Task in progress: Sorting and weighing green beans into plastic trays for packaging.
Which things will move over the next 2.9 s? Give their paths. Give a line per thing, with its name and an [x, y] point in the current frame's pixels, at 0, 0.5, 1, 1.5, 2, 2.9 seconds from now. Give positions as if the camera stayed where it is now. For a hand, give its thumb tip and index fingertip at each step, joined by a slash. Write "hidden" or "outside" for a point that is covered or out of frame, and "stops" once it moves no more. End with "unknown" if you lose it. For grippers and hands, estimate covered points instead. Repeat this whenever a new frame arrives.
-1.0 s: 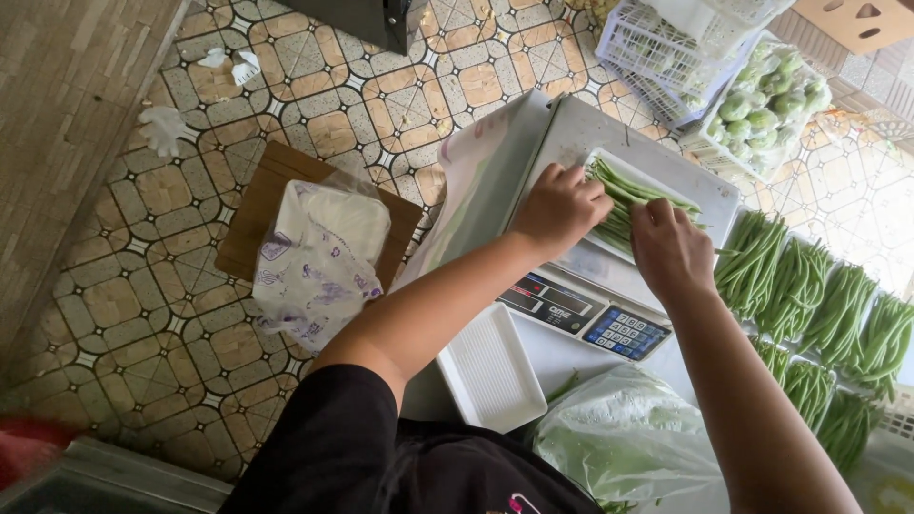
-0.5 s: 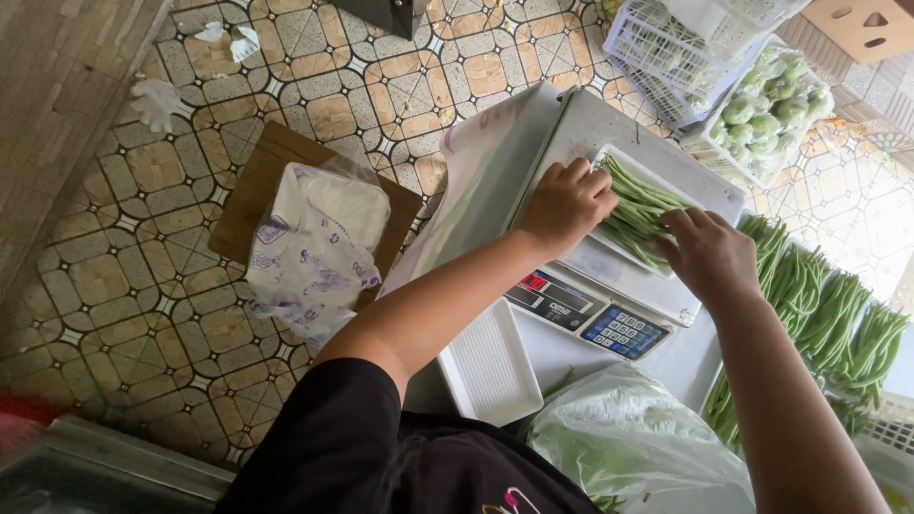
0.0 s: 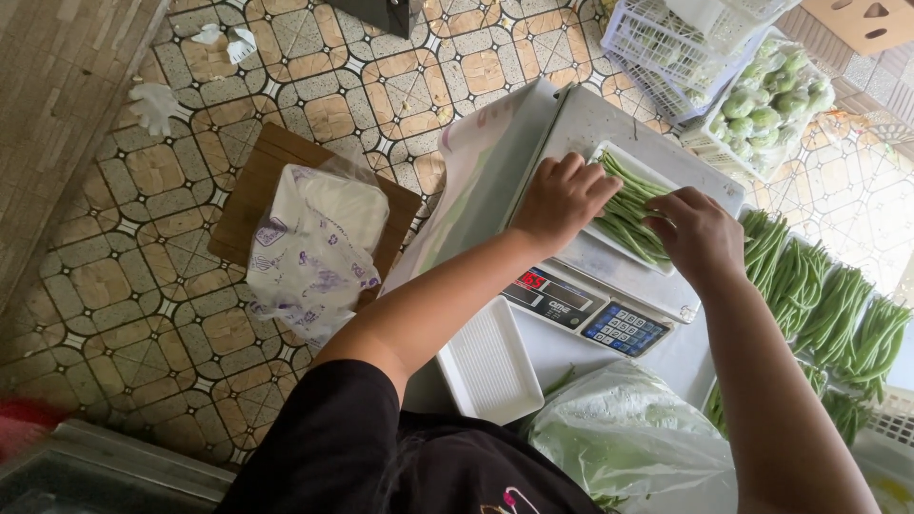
left hand: [595, 196]/[612, 179] [599, 213]/[596, 176] [580, 177]/[582, 180] [605, 195]/[580, 197] [597, 196]/[586, 202] [594, 190]/[589, 179]
right hand: [647, 216]/[649, 206] [660, 239]/[663, 233] [689, 240]/[689, 232] [672, 238]/[672, 232] [651, 241]/[650, 230] [693, 270]/[678, 257]

